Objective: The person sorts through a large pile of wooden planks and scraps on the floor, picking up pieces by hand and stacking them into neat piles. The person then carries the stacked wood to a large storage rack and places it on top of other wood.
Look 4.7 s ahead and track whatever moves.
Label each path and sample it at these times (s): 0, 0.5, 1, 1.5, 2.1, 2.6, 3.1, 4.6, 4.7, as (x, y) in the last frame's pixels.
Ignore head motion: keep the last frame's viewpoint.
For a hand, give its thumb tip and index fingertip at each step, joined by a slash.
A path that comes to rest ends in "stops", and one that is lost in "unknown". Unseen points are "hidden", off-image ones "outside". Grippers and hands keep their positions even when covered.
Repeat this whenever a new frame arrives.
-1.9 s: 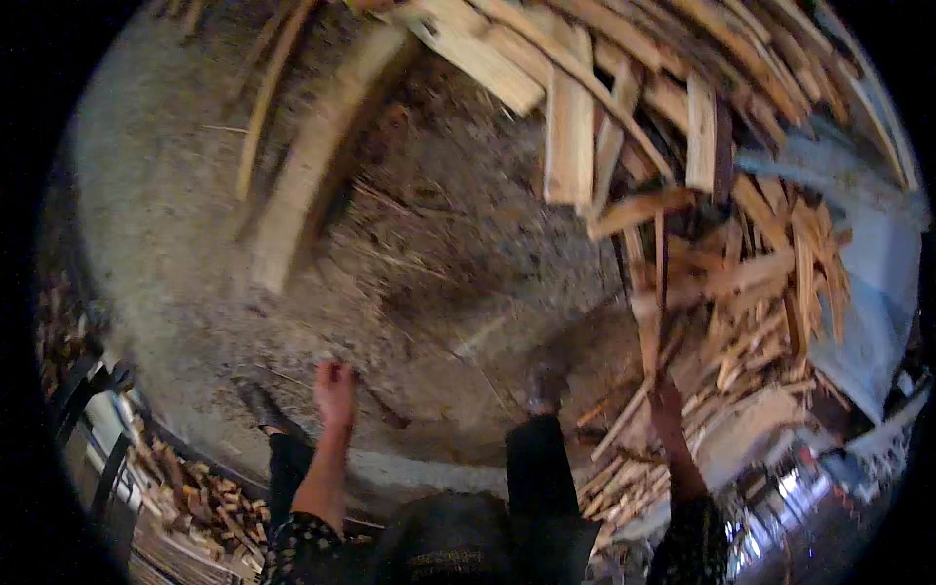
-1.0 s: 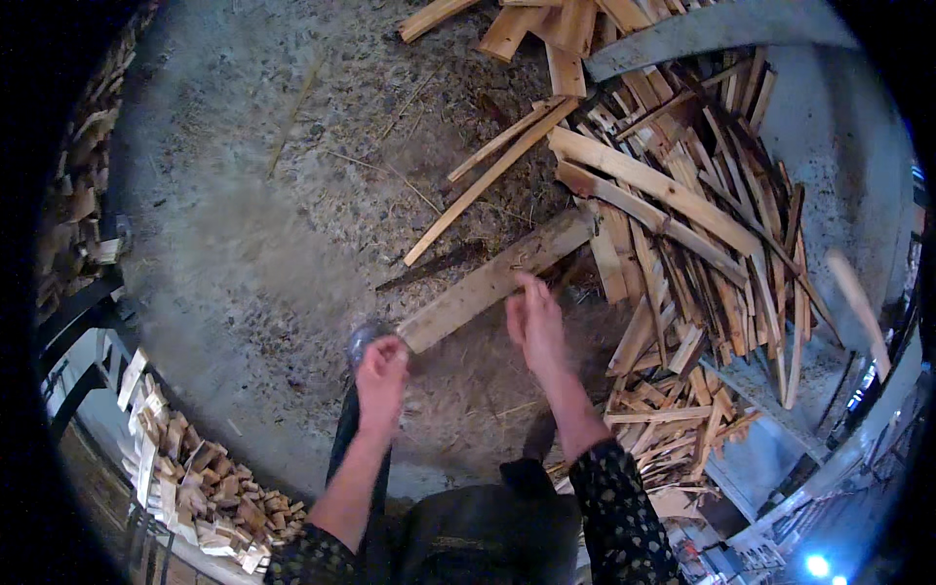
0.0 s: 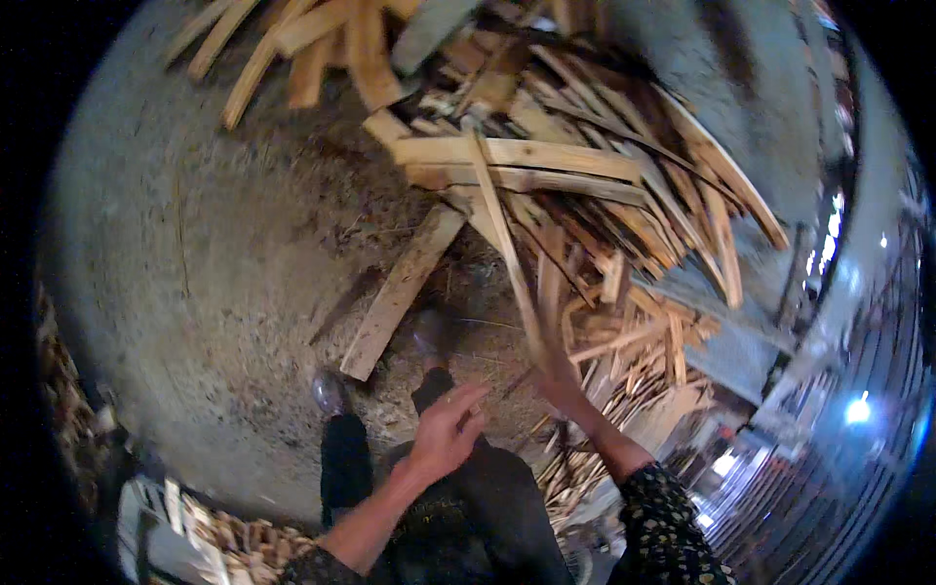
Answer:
light plank with a knot: (519, 154) (519, 154) (520, 161) (492, 245) (401, 272) (408, 276) stops
bark-edged plank: (524, 181) (524, 181) (524, 181) (490, 289) (413, 320) (526, 224) (528, 240) (532, 407) (516, 406)
bunch of dark bark strips: hidden hidden (544, 212) (544, 212) (544, 212) (566, 236) (558, 236) (536, 429) (520, 432)
left hand: (478, 419)/(483, 392) (476, 391)/(472, 375) (541, 217)/(544, 223) (520, 299)/(501, 298) (450, 330)/(421, 324) (549, 253)/(528, 245) (540, 235)/(527, 234) (557, 413)/(544, 401) (551, 420)/(539, 406)
right hand: (536, 376)/(545, 351) (586, 371)/(602, 339) (600, 210)/(579, 164) (549, 340)/(532, 322) (486, 344)/(484, 307) (618, 289)/(624, 270) (625, 316)/(633, 305) (554, 409)/(533, 405) (544, 409)/(523, 404)

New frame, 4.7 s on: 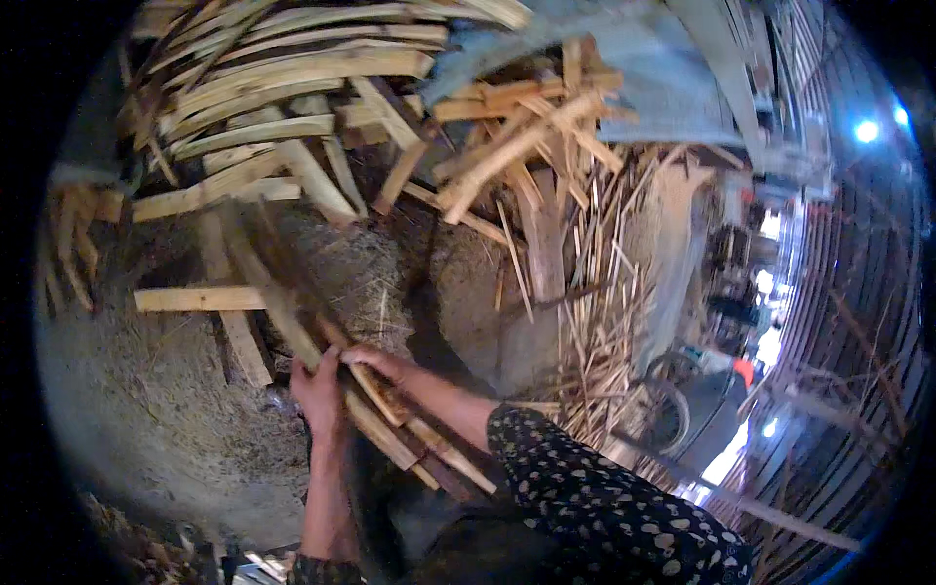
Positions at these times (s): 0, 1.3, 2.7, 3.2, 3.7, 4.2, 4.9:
wide tan plank: hidden hidden outside outside (332, 220) (270, 287) (236, 325)
pale knotted plank: hidden hidden outside outside outside (267, 210) (214, 332)
narrow pale slat: hidden hidden (216, 139) (216, 139) (216, 139) (216, 139) (233, 167)
left hand: (350, 344)/(339, 334) (450, 322)/(437, 313) (370, 298)/(365, 293) (383, 313)/(378, 308) (348, 201)/(350, 196) (355, 297)/(353, 294) (262, 336)/(264, 337)
right hand: (358, 329)/(352, 332) (460, 318)/(449, 298) (551, 256)/(535, 236) outside (424, 11)/outside (412, 307)/(399, 255) (353, 176)/(346, 151)

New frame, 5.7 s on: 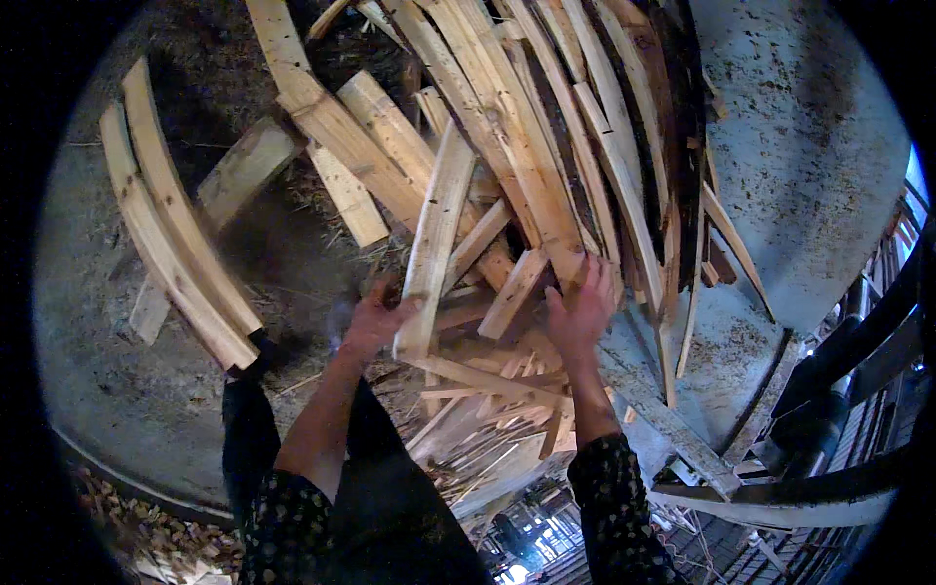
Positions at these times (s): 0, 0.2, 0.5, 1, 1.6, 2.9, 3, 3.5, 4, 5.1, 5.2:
short pale board: (436, 237) (444, 240) (442, 256) (426, 264) (134, 245) hidden hidden hidden hidden hidden hidden
long broad plank: (524, 146) (527, 148) (527, 159) (389, 288) (144, 291) (153, 294) (153, 294) (153, 294) hidden hidden hidden
flat orange-tan plank: (373, 164) (373, 164) (373, 164) (373, 164) (373, 164) (197, 263) (203, 244) (204, 218) stops
long yellowish board: (307, 110) (307, 110) (307, 110) (307, 110) (307, 110) (312, 86) (335, 105) (332, 134) (143, 240) (141, 250) (141, 250)
bundle of thin bark-edged strips: hidden hidden hidden hidden hidden hidden hidden (479, 126) (479, 126) (359, 177) (389, 165)
left hand: (414, 306)/(400, 286) (448, 330)/(441, 311) (445, 339)/(436, 313) (393, 430)/(394, 411) (222, 427)/(221, 408) (126, 200)/(100, 194) (132, 197)/(95, 191) (135, 260)/(103, 239) (161, 273)/(166, 269) (422, 207)/(414, 192) (445, 182)/(428, 167)
right hand: (554, 292)/(590, 260) (541, 303)/(580, 272) (598, 311)/(603, 304) (426, 480)/(422, 439) (357, 276)/(397, 223) (323, 153)/(355, 127) (337, 151)/(367, 135) (348, 256)/(358, 246) (318, 265)/(350, 199) (529, 226)/(572, 187) (517, 221)/(563, 186)

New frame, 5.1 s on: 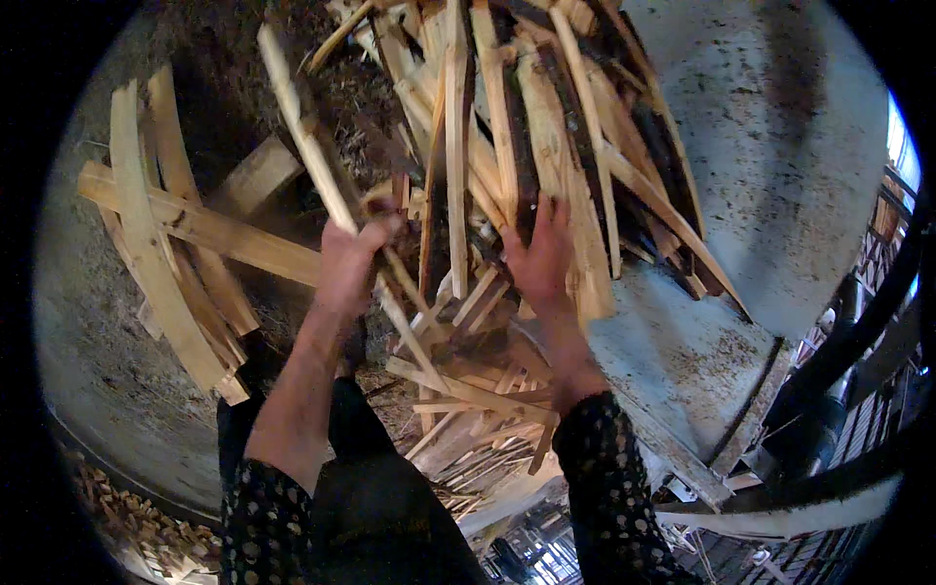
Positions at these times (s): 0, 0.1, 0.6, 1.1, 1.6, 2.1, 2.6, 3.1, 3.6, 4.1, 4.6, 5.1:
bundle of thin bark-edged strips: (344, 197) (373, 186) (422, 189) (426, 212) (485, 539) hidden hidden hidden hidden hidden hidden hidden
bunch of broad grained planks: (563, 190) (563, 190) (563, 190) (563, 190) (563, 190) (517, 198) (480, 209) (409, 319) (140, 308) (143, 236) (143, 240) (152, 239)
pair of narrow sticks: hidden hidden hidden hidden hidden hidden hidden (485, 166) (485, 166) (443, 163) (462, 516) hidden
left hand: (394, 222)/(389, 209) (416, 200)/(405, 187) (427, 217)/(431, 215) (429, 236)/(431, 235) outside/(462, 580) (391, 329)/(387, 314) (467, 261)/(440, 251) (379, 403)/(374, 373) (177, 404)/(166, 374) (163, 325)/(149, 304) (178, 312)/(148, 282) (291, 356)/(285, 323)
right hand: (501, 239)/(541, 201) (490, 236)/(533, 200) (519, 282)/(545, 260) (433, 278)/(447, 255) outside/(525, 571) (550, 285)/(582, 266) (495, 296)/(507, 276) (390, 468)/(400, 424) (214, 466)/(220, 420) (476, 203)/(494, 158) (459, 496)/(464, 465) (453, 311)/(448, 311)

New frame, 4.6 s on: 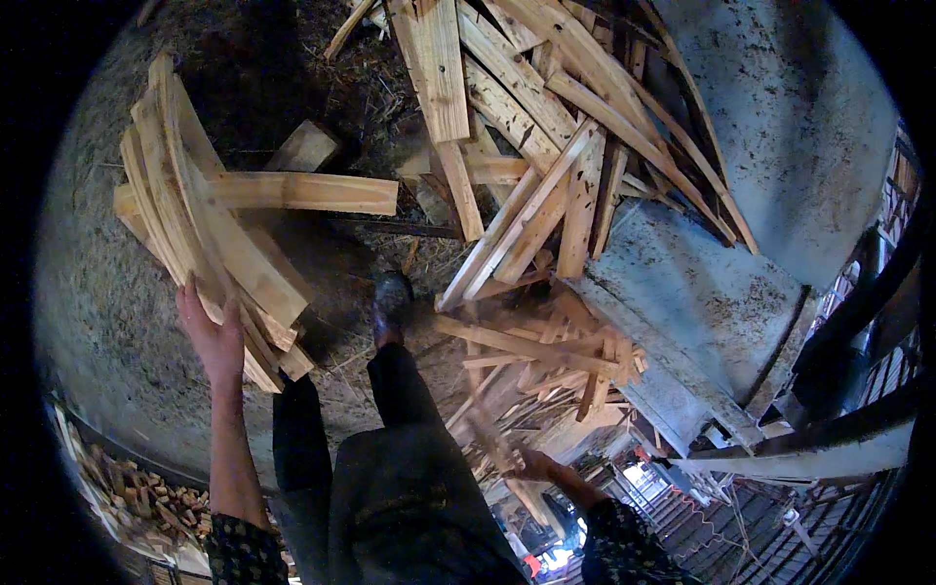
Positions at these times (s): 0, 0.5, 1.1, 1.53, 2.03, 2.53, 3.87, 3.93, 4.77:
pair of pale short slats: (515, 216) (508, 254) (494, 543) hidden hidden hidden hidden hidden hidden
thin dark stick: (409, 230) (409, 230) (409, 230) (379, 283) (439, 296) hidden hidden hidden hidden
narrow tan slat: (450, 161) (450, 161) (450, 161) (450, 161) (450, 161) (414, 132) hidden hidden hidden
short bark-backed wood strips: hidden hidden (609, 162) (609, 162) (609, 162) (609, 162) (578, 155) (572, 161) (522, 362)
left hand: (228, 296)/(193, 273) (347, 323)/(337, 292) (363, 409)/(360, 391) (354, 390)/(351, 366) (368, 374)/(362, 355) (372, 358)/(366, 341) (395, 328)/(391, 309) stops
right hand: (508, 449)/(511, 418) (499, 268)/(494, 267) (490, 446)/(508, 421) (415, 288)/(427, 273) (496, 313)/(499, 296) (434, 215)/(443, 209) (631, 187)/(659, 141) (625, 191)/(657, 140) (533, 407)/(539, 384)

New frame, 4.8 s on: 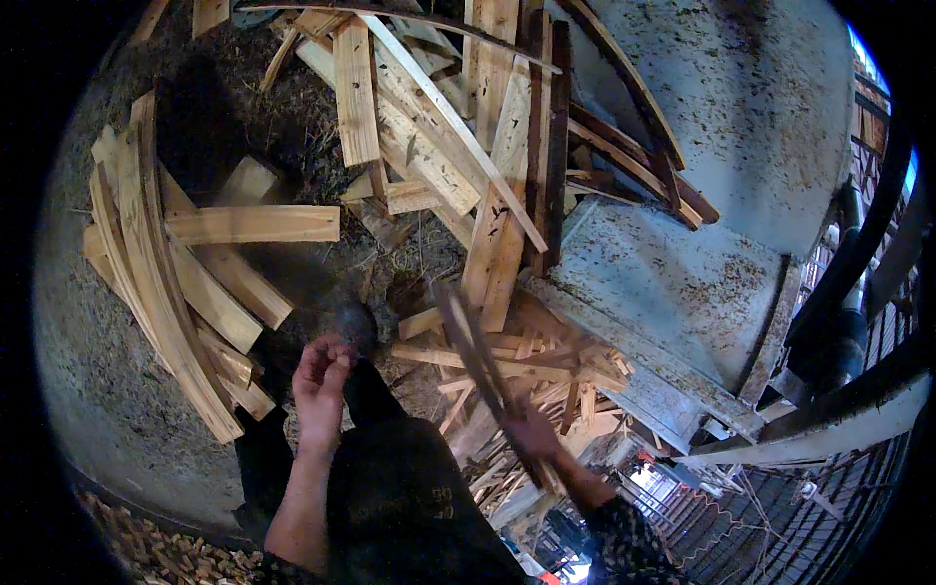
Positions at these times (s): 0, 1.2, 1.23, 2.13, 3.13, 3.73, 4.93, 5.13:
pair of wide light planks: (461, 132) (471, 196) (474, 203) (286, 373) (138, 317) stops
pale speckled board: hidden hidden hidden (350, 157) (348, 115) (319, 226) (168, 323) (172, 331)
pair of speckled planks: hidden hidden hidden (390, 98) (376, 114) (338, 240) (441, 407) (116, 224)
left hand: (344, 361)/(341, 342) (487, 280)/(473, 261) (487, 284)/(475, 265) (366, 547)/(319, 500) (358, 134)/(338, 136) (408, 398)/(403, 374) (230, 411)/(230, 404) (194, 405)/(192, 399)
right hand: (507, 425)/(512, 402) (486, 287)/(496, 275) (486, 297)/(496, 284) (370, 565)/(355, 491) (430, 194)/(424, 194) (495, 405)/(490, 357) (605, 543)/(607, 487) (474, 472)/(459, 424)

